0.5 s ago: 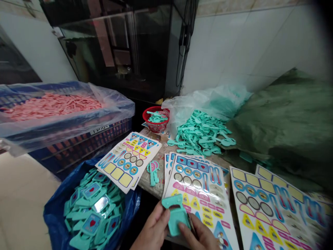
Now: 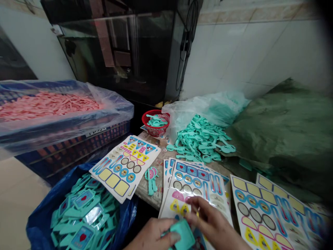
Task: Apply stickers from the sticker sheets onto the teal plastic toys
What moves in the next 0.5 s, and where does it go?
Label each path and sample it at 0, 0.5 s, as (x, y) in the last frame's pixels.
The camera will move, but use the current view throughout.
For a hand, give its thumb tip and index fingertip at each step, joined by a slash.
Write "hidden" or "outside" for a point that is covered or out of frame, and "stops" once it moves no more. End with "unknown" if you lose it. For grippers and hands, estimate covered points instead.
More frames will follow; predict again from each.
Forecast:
teal plastic toy with rectangular panel: (182, 235) (168, 206)
left hand: (180, 233)/(187, 237) (171, 200)/(173, 195)
right hand: (189, 208)/(184, 203) (185, 180)/(183, 186)

